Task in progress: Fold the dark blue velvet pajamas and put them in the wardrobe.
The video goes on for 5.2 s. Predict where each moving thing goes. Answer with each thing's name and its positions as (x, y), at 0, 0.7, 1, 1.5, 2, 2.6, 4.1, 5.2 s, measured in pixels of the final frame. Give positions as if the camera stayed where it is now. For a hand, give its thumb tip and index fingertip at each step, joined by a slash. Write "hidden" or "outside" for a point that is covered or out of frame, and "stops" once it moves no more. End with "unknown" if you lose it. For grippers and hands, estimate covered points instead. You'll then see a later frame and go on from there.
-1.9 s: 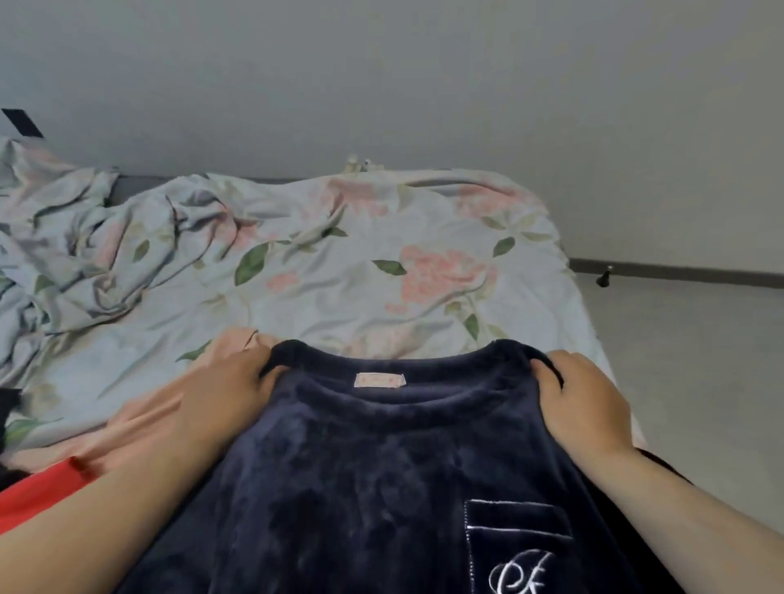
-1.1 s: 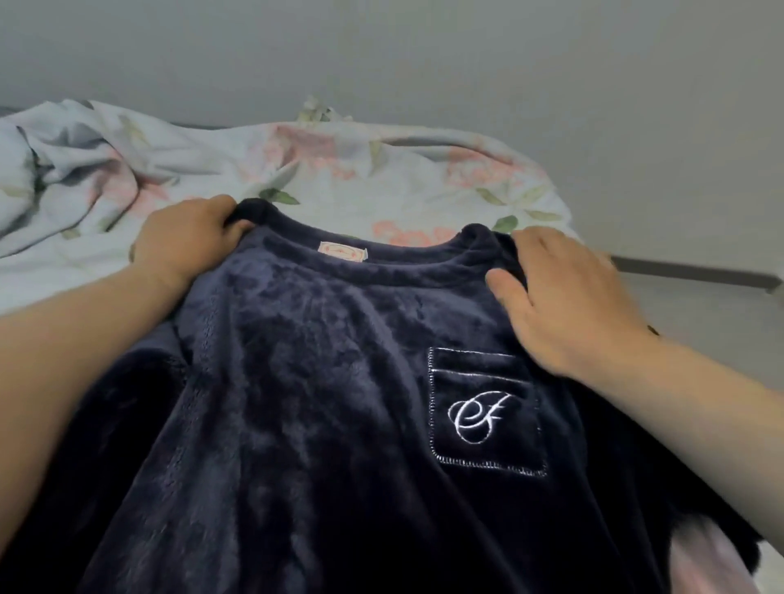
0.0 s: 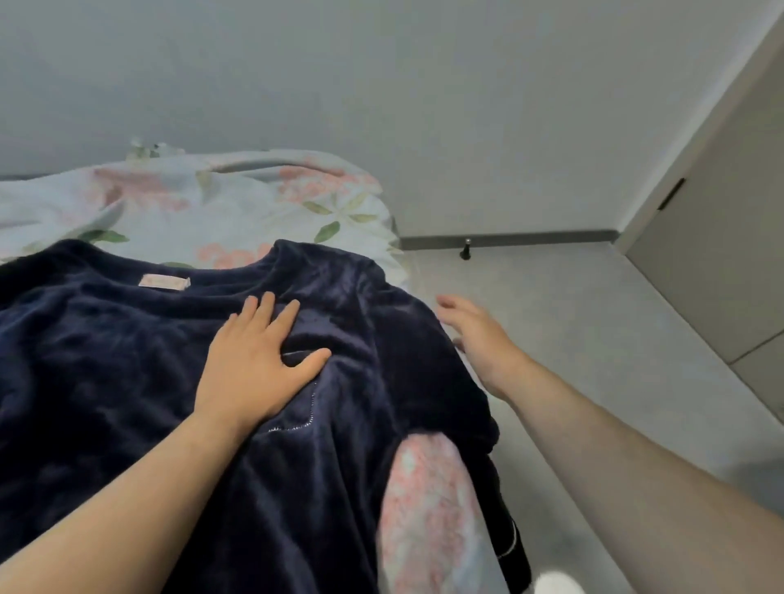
dark blue velvet pajama top: (159, 423) (165, 404) (154, 455) (131, 459) (151, 477) (122, 578) (78, 582) (151, 580)
left hand: (324, 349)/(291, 303) (327, 344)/(290, 302) (474, 405)/(445, 339) (416, 385)/(394, 329) (442, 400)/(411, 334) (330, 523)/(383, 518) outside (222, 474)/(215, 492)
right hand: (435, 312)/(421, 302) (532, 393)/(534, 389) (529, 440)/(544, 457) (484, 428)/(474, 425) (578, 387)/(523, 366) (471, 454)/(452, 439) outside (316, 554)/(304, 550)

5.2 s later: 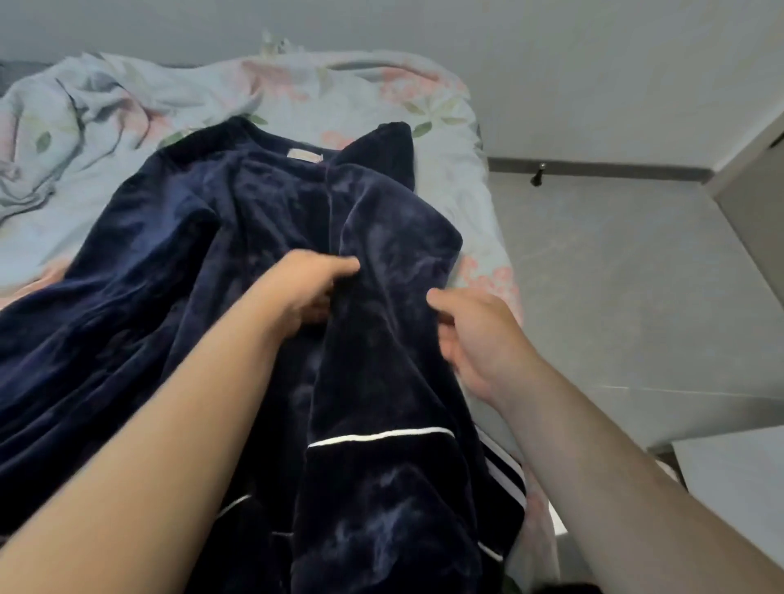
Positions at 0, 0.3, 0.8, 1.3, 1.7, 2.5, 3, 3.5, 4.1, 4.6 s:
dark blue velvet pajama top: (294, 349) (249, 333) (237, 392) (263, 397) (242, 360) (136, 367) (174, 402) (239, 416) (251, 386) (276, 310)
left hand: (361, 267)/(354, 280) (331, 364)/(340, 367) outside/(283, 573) outside outside outside outside outside outside (140, 266)/(180, 264)
right hand: (421, 304)/(411, 307) (424, 366)/(414, 357) (408, 522)/(429, 484) (548, 555)/(542, 525) (209, 454)/(224, 386) (55, 426)/(68, 423) (102, 455)/(84, 426) (178, 559)/(162, 520) (166, 473)/(223, 486) (117, 240)/(159, 261)

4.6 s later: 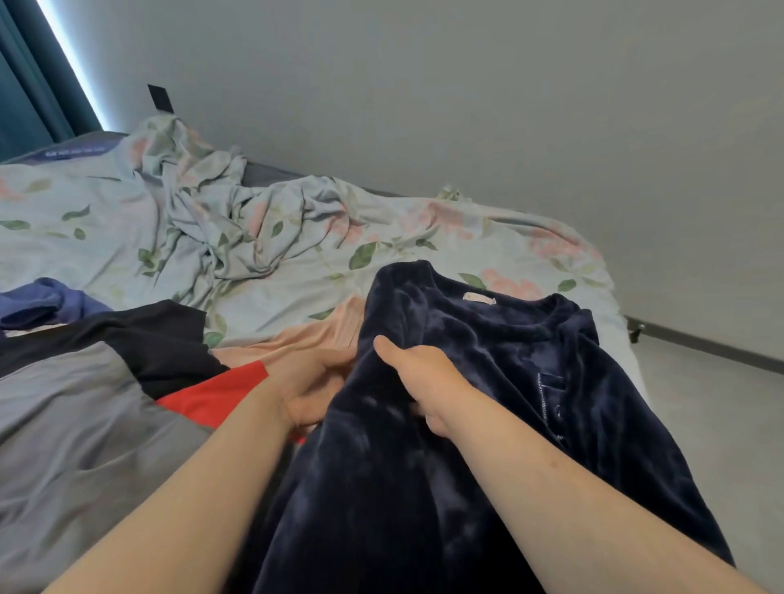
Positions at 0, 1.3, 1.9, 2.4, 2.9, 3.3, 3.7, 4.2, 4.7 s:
dark blue velvet pajama top: (472, 429) (454, 476) (463, 527) (498, 526) (514, 581) outside outside outside outside
left hand: (368, 358)/(387, 361) (303, 314)/(285, 309) (326, 355)/(333, 345) (315, 508)/(294, 521) (263, 532)/(242, 535) outside outside (382, 452)/(380, 448) (572, 439)/(575, 425)
right hand: (373, 338)/(386, 359) (406, 381)/(395, 383) (385, 469)/(387, 460) outside/(399, 544) outside outside outside outside outside

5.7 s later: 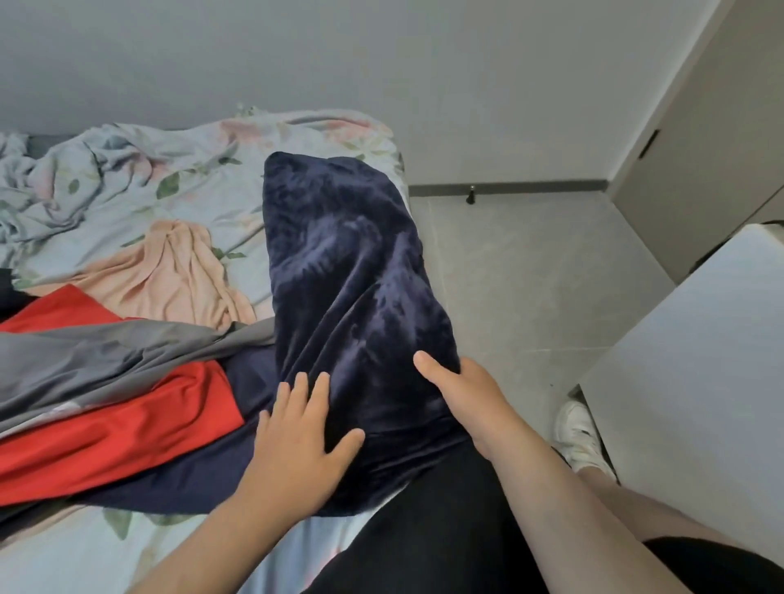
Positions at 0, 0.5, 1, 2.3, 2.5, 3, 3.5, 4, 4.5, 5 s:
dark blue velvet pajama top: (355, 318) (354, 319) (353, 318) (318, 263) (314, 250) (304, 257) (299, 299) (337, 388) (330, 344) (346, 350)
left hand: (358, 427)/(324, 370) (309, 402)/(316, 429) (300, 425)/(310, 417) (190, 364)/(176, 295) (194, 291)/(185, 258) (162, 220)/(168, 210) (39, 194)/(29, 178) (127, 340)/(159, 340) (244, 314)/(217, 286) (265, 248)/(270, 248)
right hand: (414, 354)/(413, 367) (400, 370)/(407, 376) (404, 372)/(391, 393) (384, 342)/(380, 254) (377, 275)/(381, 223) (382, 209)/(389, 214) (411, 183)/(425, 218) (439, 337)/(442, 359) (361, 311)/(380, 269) (392, 230)/(389, 252)

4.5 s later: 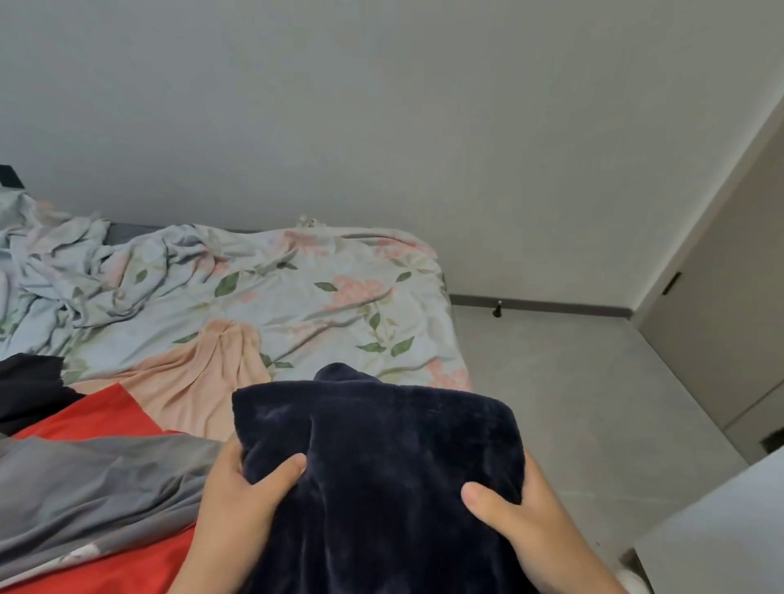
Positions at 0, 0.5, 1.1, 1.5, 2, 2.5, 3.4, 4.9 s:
dark blue velvet pajama top: (380, 490) (386, 487) (390, 473) (390, 473) (390, 473) (383, 478) (406, 488) outside
left hand: (311, 461)/(290, 428) (327, 374)/(329, 371) (396, 486)/(381, 417) (398, 473)/(381, 413) (395, 464)/(381, 413) (357, 488)/(321, 455) (388, 501)/(394, 516) (759, 391)/outside
right hand: (455, 493)/(463, 430) (455, 369)/(449, 390) (424, 455)/(440, 409) (420, 453)/(439, 409) (419, 449)/(433, 410) (451, 469)/(460, 465) (485, 465)/(455, 478) outside

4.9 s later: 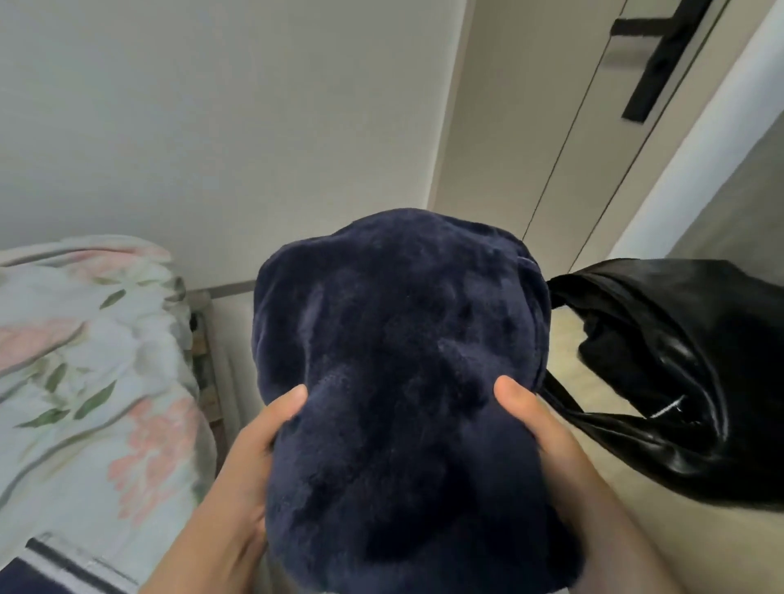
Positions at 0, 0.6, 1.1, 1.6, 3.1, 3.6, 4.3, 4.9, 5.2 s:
dark blue velvet pajama top: (404, 398) (435, 221) (482, 86) (427, 26) (530, 78) hidden hidden hidden hidden
left hand: (310, 396)/(337, 399) (332, 80)/(369, 91) outside outside outside unknown
right hand: (482, 388)/(439, 381) (571, 38)/(497, 113) outside outside outside unknown

